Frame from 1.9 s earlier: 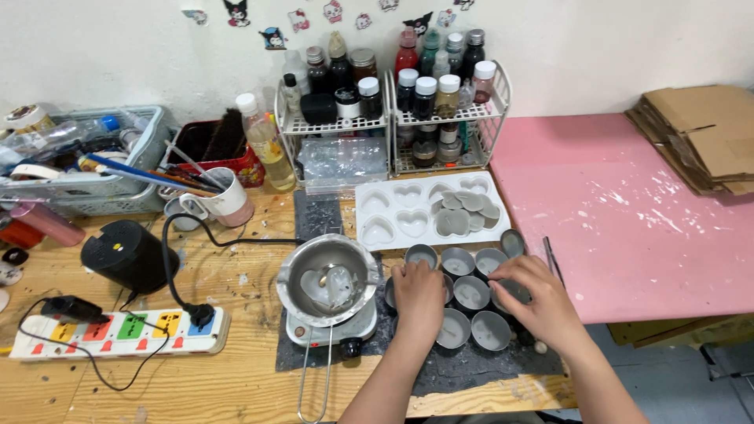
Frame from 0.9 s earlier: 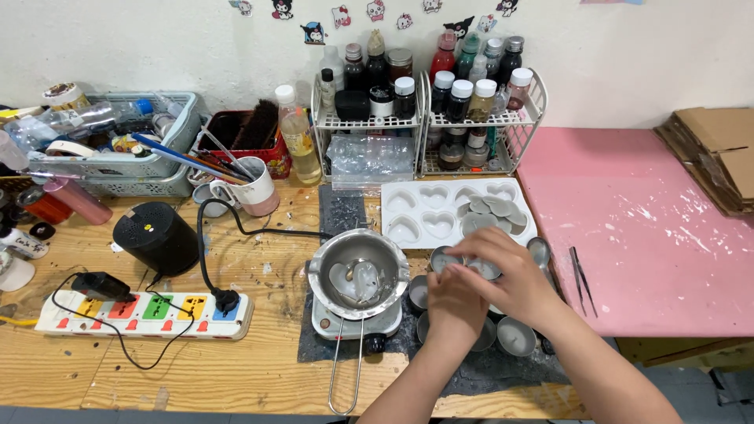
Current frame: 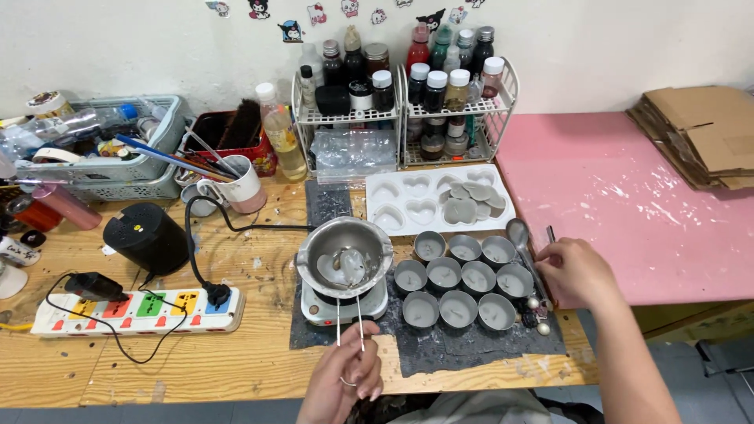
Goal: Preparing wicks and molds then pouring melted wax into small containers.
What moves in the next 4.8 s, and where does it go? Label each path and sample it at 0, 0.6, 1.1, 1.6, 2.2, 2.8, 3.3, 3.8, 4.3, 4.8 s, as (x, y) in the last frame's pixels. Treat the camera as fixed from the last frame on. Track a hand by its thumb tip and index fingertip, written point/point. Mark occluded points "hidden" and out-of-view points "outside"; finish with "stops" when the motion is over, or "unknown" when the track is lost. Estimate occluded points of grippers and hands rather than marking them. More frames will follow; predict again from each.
steel melting pot with wire handle: (344, 256) (349, 258) (354, 261) (361, 260) (349, 263) (347, 264) (348, 264) (346, 264) stops
metal spoon: (521, 240) (521, 238) (513, 205) (380, 243) (358, 262) (361, 273) (365, 275) (366, 265) (358, 266) (354, 268)
left hand: (356, 339)/(379, 333) (365, 342)/(385, 344) (366, 344)/(386, 350) (376, 346)/(392, 354) (364, 345)/(382, 355) (364, 343)/(381, 352) (369, 344)/(384, 352) (367, 346)/(380, 349) (356, 348)/(374, 347) (399, 396)/(392, 337)
right hand: (538, 266)/(541, 262) (525, 263)/(541, 261) (557, 230)/(557, 213) (419, 253)/(414, 243) (378, 278)/(370, 267) (378, 288)/(371, 276) (381, 280)/(373, 271) (380, 271)/(374, 259) (389, 275)/(382, 256) (490, 202)/(488, 193)

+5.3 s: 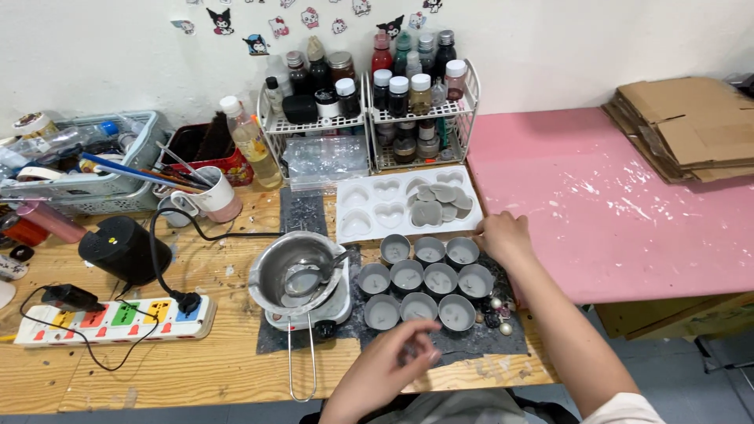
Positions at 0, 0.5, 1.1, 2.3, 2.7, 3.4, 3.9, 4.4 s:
small clear zip bag: hidden hidden (492, 214) (451, 246) (459, 252) (469, 261) (471, 265) (461, 253)
left hand: (437, 359)/(438, 330) (466, 281)/(460, 255) (465, 274)/(454, 258) (473, 264)/(456, 216) (472, 270)/(464, 226) (475, 276)/(475, 229) (475, 287)/(481, 236) (480, 270)/(465, 229)
right hand: (473, 241)/(479, 237) (476, 232)/(479, 233) (519, 204)/(523, 203) (472, 263)/(467, 250) (471, 267)/(466, 254) (482, 254)/(493, 243) (479, 278)/(481, 257) (514, 281)/(516, 268)

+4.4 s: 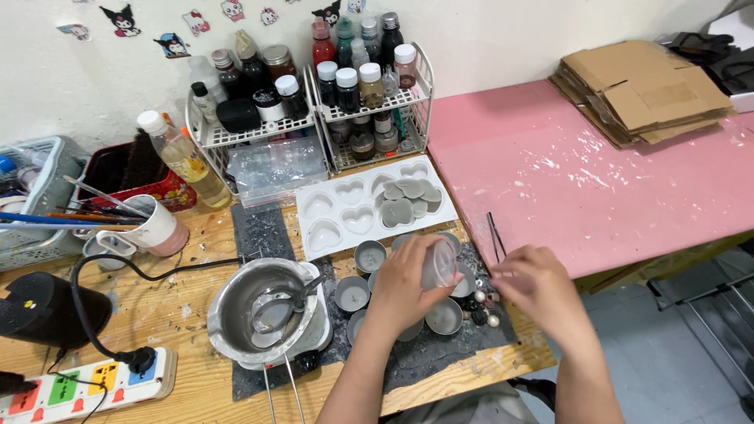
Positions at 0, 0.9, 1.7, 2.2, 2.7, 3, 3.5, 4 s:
small clear zip bag: (439, 266) (455, 274) (450, 268) (453, 270) stops
silvery pearl bead: (479, 296) hidden (497, 263) hidden hidden hidden hidden hidden
left hand: (462, 282)/(440, 239) (475, 301)/(456, 245) (470, 293)/(448, 242) (475, 296)/(453, 242) (473, 293)/(452, 240) (474, 295)/(454, 242) (475, 295)/(453, 240) (478, 301)/(458, 243)
right hand: (496, 285)/(496, 270) (478, 276)/(472, 264) (498, 278)/(501, 259) (502, 271)/(498, 259) (471, 317)/(468, 299) (469, 317)/(468, 297) (463, 316)/(467, 302) (493, 270)/(488, 257)

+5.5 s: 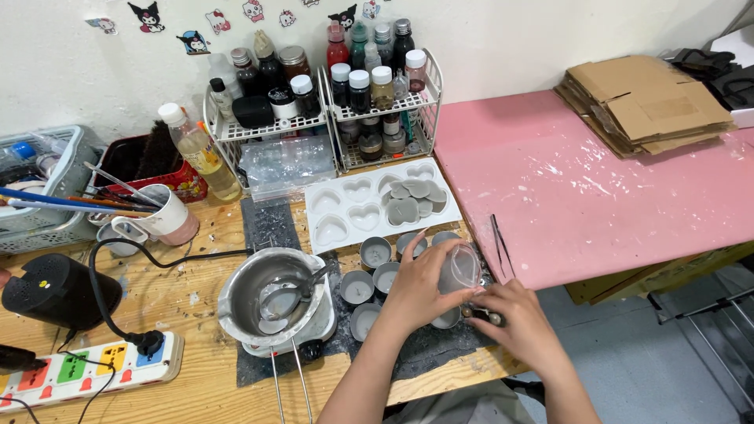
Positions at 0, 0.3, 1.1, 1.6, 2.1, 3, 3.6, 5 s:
right hand: (474, 324)/(475, 300) (477, 312)/(479, 299) (481, 330)/(476, 307) (486, 273)/(484, 256) (494, 323)/(499, 314) (491, 317)/(488, 297) (484, 318)/(487, 311) (502, 276)/(501, 263)

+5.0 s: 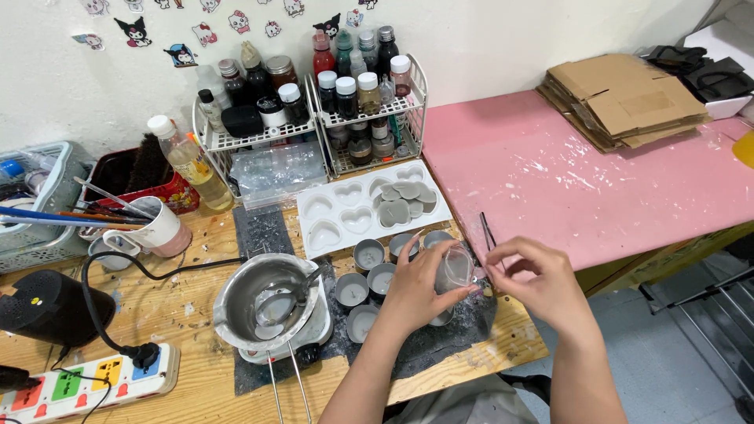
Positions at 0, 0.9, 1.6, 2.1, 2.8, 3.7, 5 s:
right hand: (491, 271)/(489, 258) (479, 288)/(484, 281) (491, 293)/(490, 280) (485, 260)/(483, 247) (481, 304)/(480, 295) (477, 267)/(473, 246) (488, 288)/(490, 281)

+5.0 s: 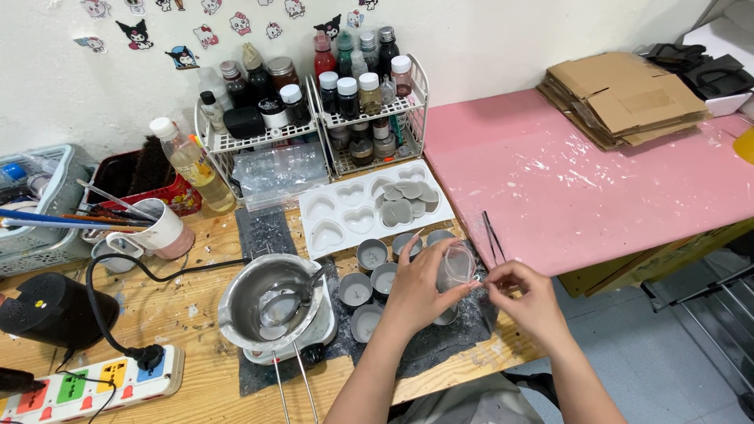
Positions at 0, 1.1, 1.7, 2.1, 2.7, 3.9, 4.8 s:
small clear zip bag: (456, 269) (455, 268) (455, 268) (454, 267) (456, 269) (459, 269) (533, 279)
left hand: (477, 289)/(455, 240) (477, 289)/(455, 241) (476, 288)/(455, 241) (477, 288)/(455, 240) (477, 287)/(455, 240) (446, 262)/(445, 252) (520, 374)/(482, 326)
right hand: (489, 288)/(491, 281) (522, 286)/(515, 277) (498, 294)/(499, 284) (534, 298)/(525, 287) (487, 304)/(489, 297) (464, 264)/(460, 257) (573, 262)/(557, 254)

